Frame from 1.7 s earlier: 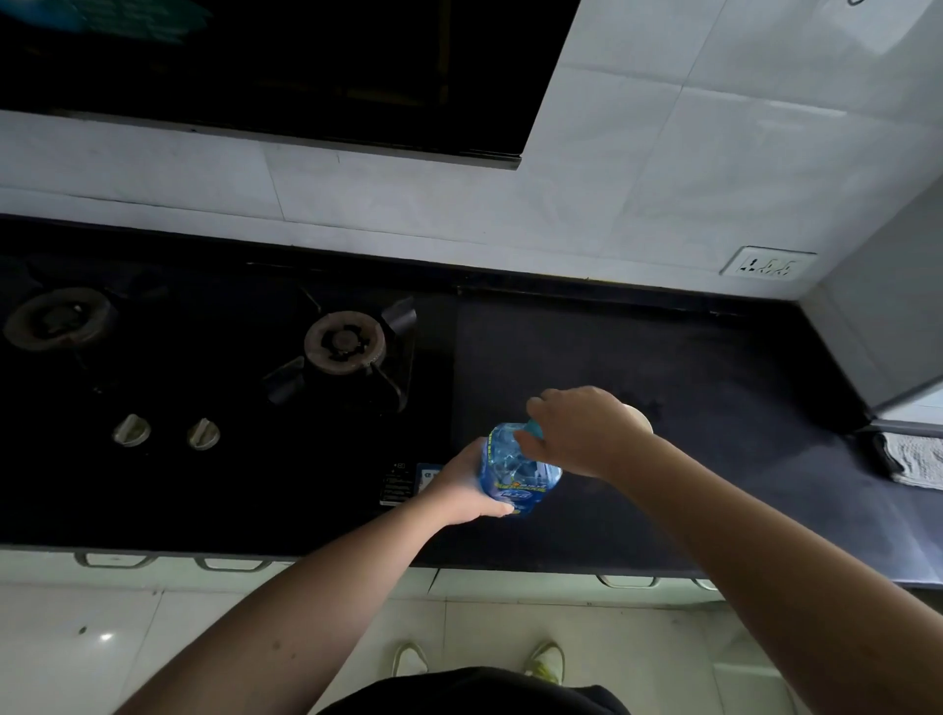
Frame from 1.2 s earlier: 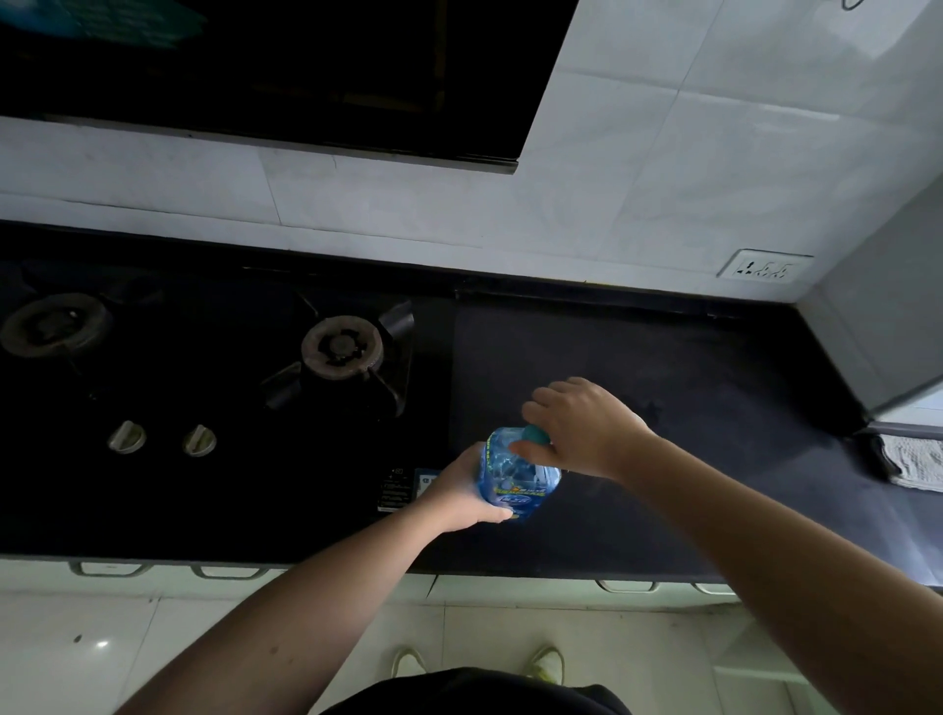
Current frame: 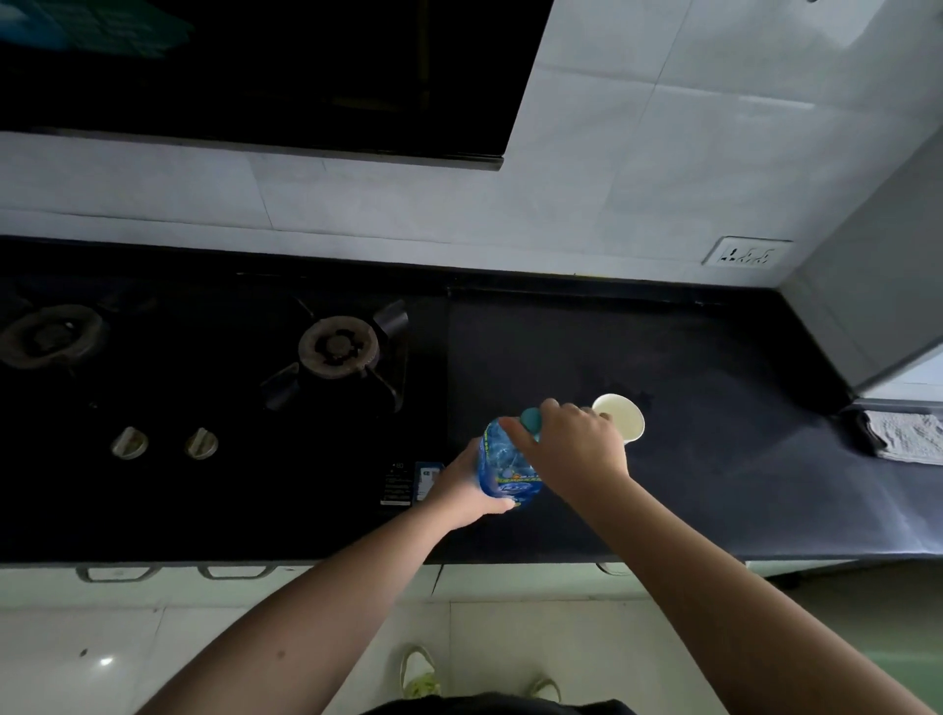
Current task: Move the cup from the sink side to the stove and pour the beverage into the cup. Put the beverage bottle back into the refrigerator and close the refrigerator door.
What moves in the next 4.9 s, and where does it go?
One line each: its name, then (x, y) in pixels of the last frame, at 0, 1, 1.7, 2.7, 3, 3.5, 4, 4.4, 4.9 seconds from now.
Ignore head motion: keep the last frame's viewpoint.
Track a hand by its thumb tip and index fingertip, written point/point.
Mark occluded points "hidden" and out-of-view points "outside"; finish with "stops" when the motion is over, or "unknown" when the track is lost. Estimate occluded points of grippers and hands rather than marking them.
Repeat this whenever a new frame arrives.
left hand: (516, 510)/(500, 451) (567, 618)/(527, 577) outside unknown
right hand: (506, 413)/(552, 429) (621, 602)/(609, 550) outside/(444, 699) unknown

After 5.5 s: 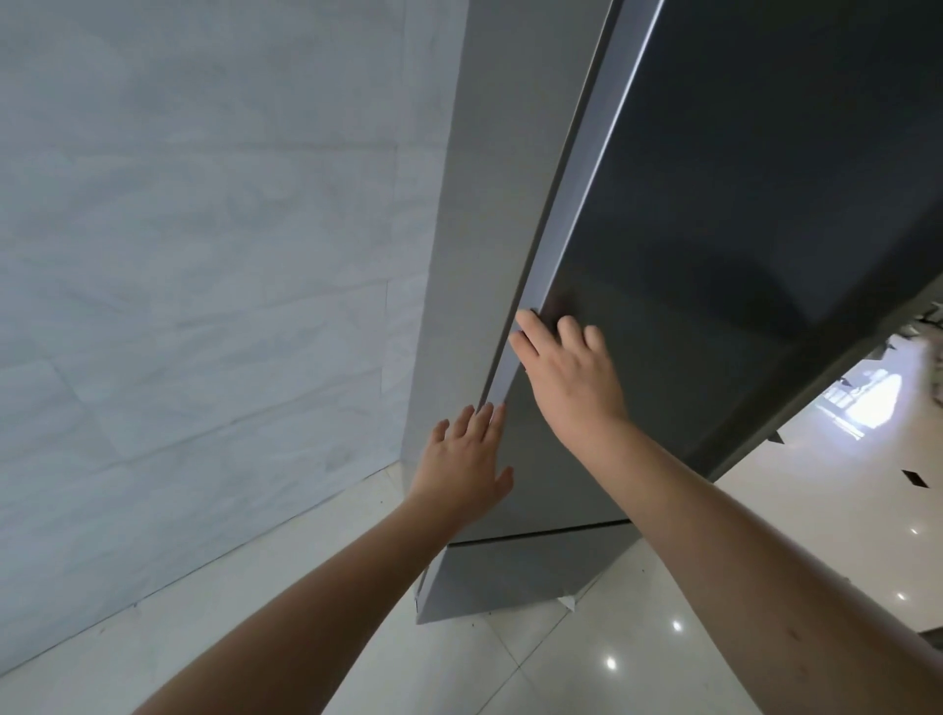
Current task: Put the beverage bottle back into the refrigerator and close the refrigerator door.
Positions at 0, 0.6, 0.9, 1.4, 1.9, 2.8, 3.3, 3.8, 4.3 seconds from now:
dark grey upper refrigerator door: (715, 265) (769, 293) (806, 344) (897, 426) outside outside outside stops
left hand: (513, 460)/(499, 394) (552, 549)/(576, 482) (615, 673)/(658, 606) outside outside outside outside outside outside
right hand: (554, 364)/(528, 336) (611, 473)/(585, 421) (718, 597)/(684, 543) outside/(885, 670) outside outside outside outside outside

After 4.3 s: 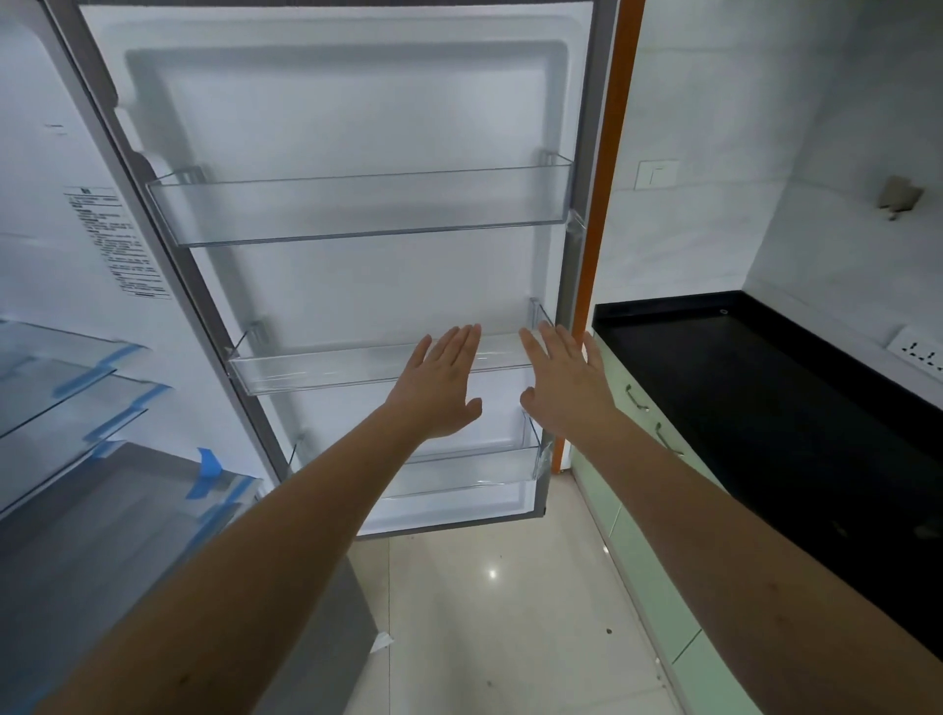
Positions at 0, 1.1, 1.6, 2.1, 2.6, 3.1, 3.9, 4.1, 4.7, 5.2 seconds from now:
left hand: (480, 392)/(475, 321) (515, 714)/(516, 558) outside unknown
right hand: (519, 380)/(523, 323) outside/(684, 611) unknown

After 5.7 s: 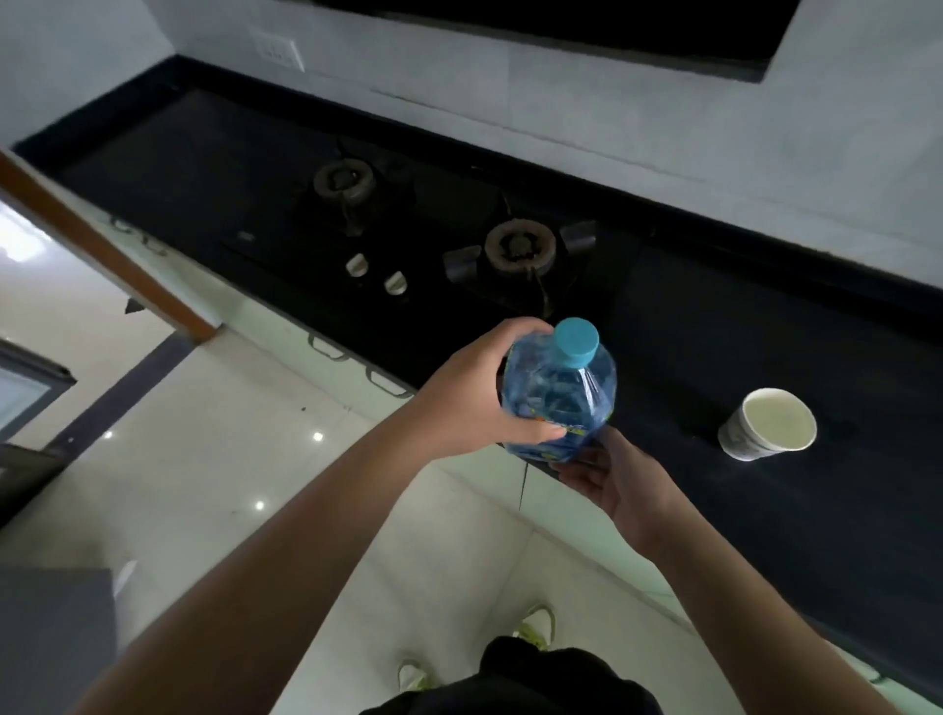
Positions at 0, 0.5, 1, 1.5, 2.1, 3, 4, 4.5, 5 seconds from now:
blue beverage bottle: (558, 395) (331, 459) outside outside outside outside outside hidden hidden
teal bottle cap: (575, 341) (269, 423) outside outside outside hidden hidden hidden hidden
left hand: (561, 425)/(552, 329) (295, 517)/(255, 410) outside outside outside outside unknown
right hand: (586, 428)/(565, 430) (376, 477)/(354, 488) outside outside outside outside outside outside outside

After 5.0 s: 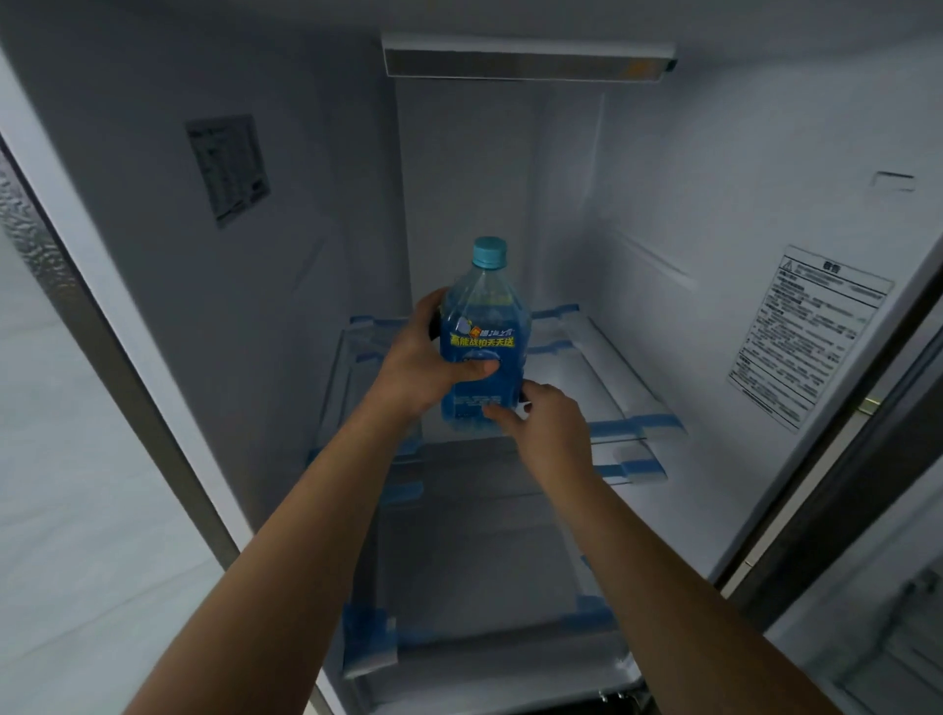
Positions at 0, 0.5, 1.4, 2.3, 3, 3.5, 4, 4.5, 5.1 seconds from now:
blue beverage bottle: (483, 342) (463, 326) (465, 337) stops
teal bottle cap: (489, 252) (463, 239) stops
dark grey upper refrigerator door: (884, 619) (884, 619) (884, 619) (884, 619) (884, 619) (884, 619) outside outside hidden
left hand: (498, 369)/(460, 298) (477, 342)/(444, 291) (475, 433)/(462, 395) (540, 705)/(532, 586) outside outside outside outside outside
right hand: (487, 402)/(505, 388) (469, 382)/(487, 372) (523, 451)/(541, 411) outside/(631, 659) outside outside outside outside unknown

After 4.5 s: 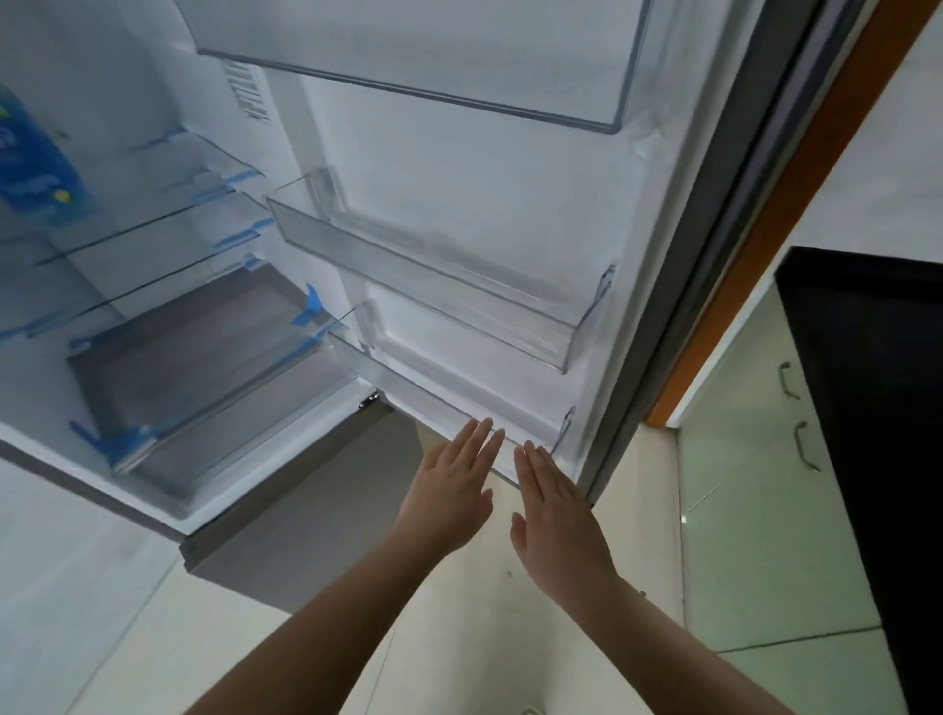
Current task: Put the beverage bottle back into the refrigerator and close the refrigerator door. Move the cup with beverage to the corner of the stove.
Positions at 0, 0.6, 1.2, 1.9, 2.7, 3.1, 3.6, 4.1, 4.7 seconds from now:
dark grey upper refrigerator door: (457, 229) (429, 292) (275, 303) outside outside outside outside outside hidden
left hand: (496, 480)/(498, 422) (380, 552)/(385, 482) (198, 679)/(194, 579) outside outside outside outside unknown
right hand: (508, 530)/(523, 460) (480, 585)/(490, 518) (267, 588)/(277, 506) (63, 470)/(45, 384) (27, 363)/outside (24, 378)/outside outside unknown

